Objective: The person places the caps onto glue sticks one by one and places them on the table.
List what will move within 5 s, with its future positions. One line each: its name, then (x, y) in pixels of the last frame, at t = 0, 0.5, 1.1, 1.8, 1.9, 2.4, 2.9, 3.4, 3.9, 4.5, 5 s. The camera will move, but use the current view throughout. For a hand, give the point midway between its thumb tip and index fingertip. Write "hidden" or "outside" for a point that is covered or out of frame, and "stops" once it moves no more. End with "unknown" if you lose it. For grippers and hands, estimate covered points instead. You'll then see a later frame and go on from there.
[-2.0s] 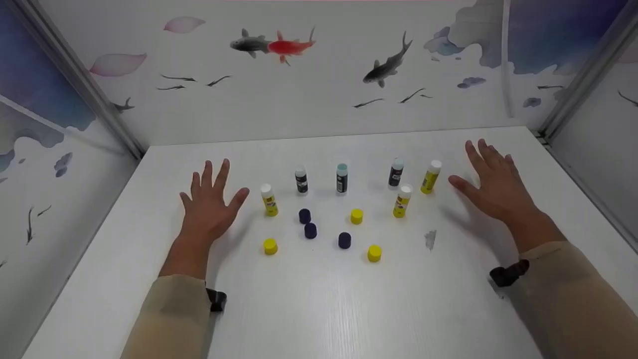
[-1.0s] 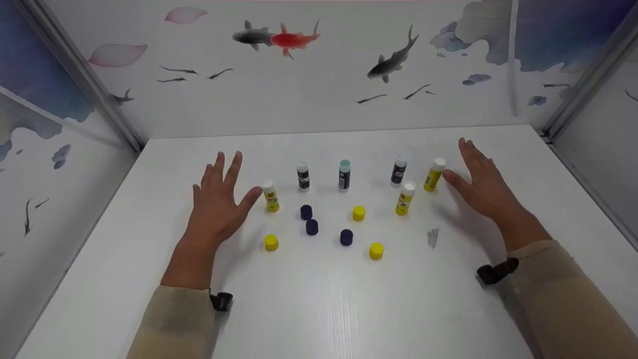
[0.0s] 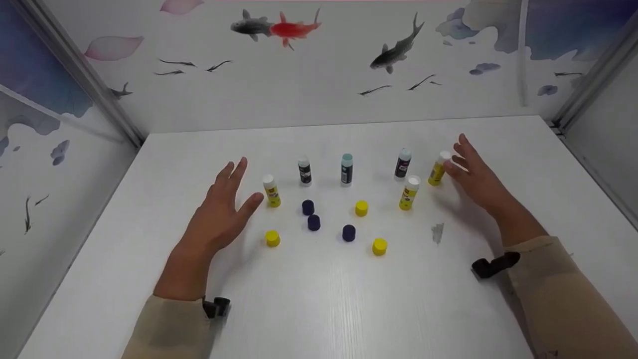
right hand: (453, 149) (446, 153) (442, 159) (439, 161) (439, 161) (436, 165) stops

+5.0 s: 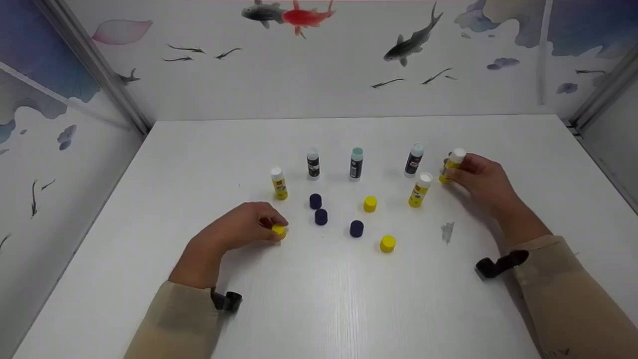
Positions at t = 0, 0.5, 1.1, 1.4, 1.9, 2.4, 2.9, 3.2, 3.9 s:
yellow glue stick: (453, 167) (453, 167) (463, 165) (468, 163) (471, 167) (465, 170) (455, 174) (453, 175) (440, 186)
yellow glue stick cap: (279, 231) (279, 232) (280, 232) (281, 231) (286, 227) (288, 224) (292, 219) (297, 214) (308, 206)
left hand: (289, 233) (289, 233) (289, 233) (290, 231) (293, 228) (296, 226) (299, 222) (303, 217) (313, 211)
right hand: (451, 165) (451, 166) (463, 162) (467, 162) (469, 167) (462, 170) (452, 173) (449, 175) (435, 186)

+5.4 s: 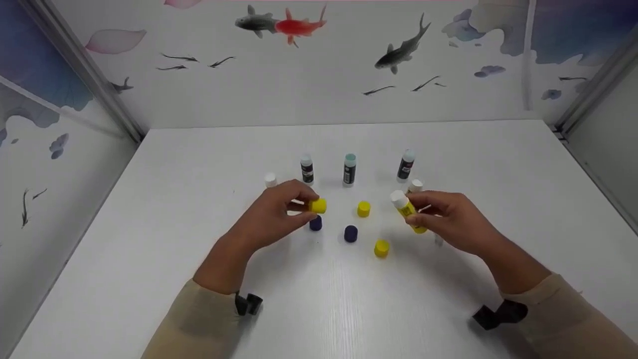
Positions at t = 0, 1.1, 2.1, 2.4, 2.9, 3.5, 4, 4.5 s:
yellow glue stick: (409, 211) (393, 219) (385, 225) stops
yellow glue stick cap: (318, 205) (337, 207) (350, 217) (354, 220) hidden hidden (360, 225) (361, 228)
left hand: (324, 211) (340, 212) (353, 221) (356, 224) unknown
right hand: (406, 211) (387, 221) (381, 230) stops

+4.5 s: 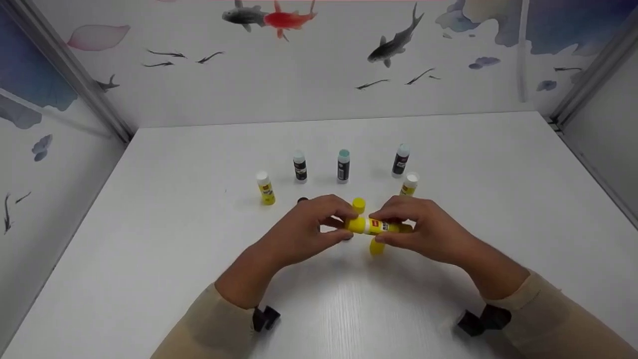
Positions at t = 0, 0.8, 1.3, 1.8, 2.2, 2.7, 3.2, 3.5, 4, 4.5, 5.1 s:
yellow glue stick: (382, 226) (383, 228) (385, 227) (386, 228) (387, 228) (388, 226) (394, 226) (396, 224) (403, 218) (409, 212) (418, 190)
yellow glue stick cap: (356, 225) (362, 228) (364, 226) (365, 228) (365, 228) (367, 226) (372, 226) (373, 222) (379, 215) (385, 208) (401, 181)
left hand: (360, 229) (364, 230) (367, 229) (368, 231) (368, 231) (371, 230) (376, 230) (377, 227) (375, 220) (377, 221) (384, 228)
right hand: (376, 231) (376, 232) (377, 231) (378, 233) (378, 233) (382, 232) (388, 233) (390, 231) (397, 225) (403, 218) (415, 195)

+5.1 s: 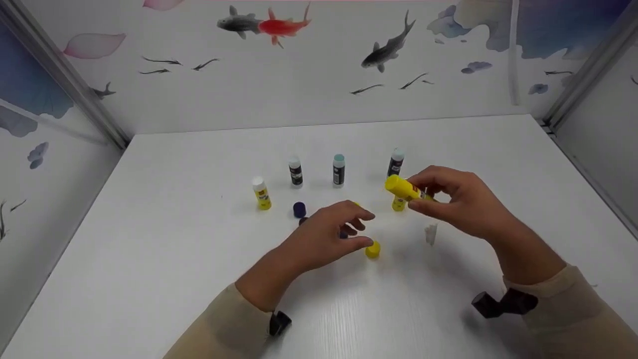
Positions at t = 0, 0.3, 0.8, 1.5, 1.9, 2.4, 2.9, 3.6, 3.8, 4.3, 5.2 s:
yellow glue stick: (412, 193) (418, 185) (433, 171) (439, 165) (435, 161) (432, 159) (430, 157) (426, 162) stops
yellow glue stick cap: (395, 184) (402, 175) (426, 152) (439, 146) (439, 143) (436, 141) (435, 141) (432, 148) stops
left hand: (378, 232) (382, 236) (383, 240) (389, 247) (390, 251) (391, 254) (389, 256) (387, 257) stops
right hand: (409, 198) (415, 188) (430, 168) (439, 161) (437, 157) (433, 155) (431, 154) (431, 159) stops

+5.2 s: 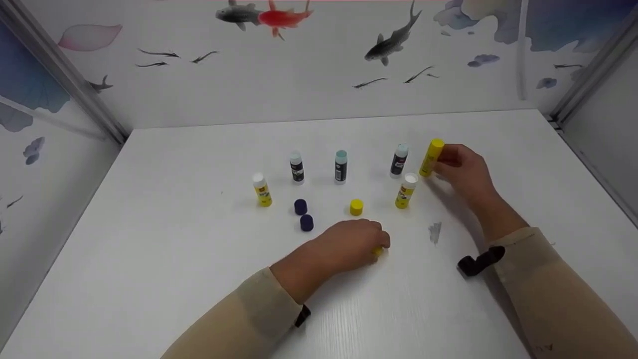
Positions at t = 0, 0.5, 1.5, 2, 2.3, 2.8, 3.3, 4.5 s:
yellow glue stick cap: (378, 251) (377, 250) (375, 245) (373, 242) (374, 242) (376, 241) (375, 237) (380, 223)
left hand: (386, 255) (386, 254) (387, 248) (385, 246) (385, 246) (387, 244) (386, 241) (391, 229)
right hand: (436, 158) (443, 161) (429, 178) (414, 187) (410, 188) (409, 188) stops

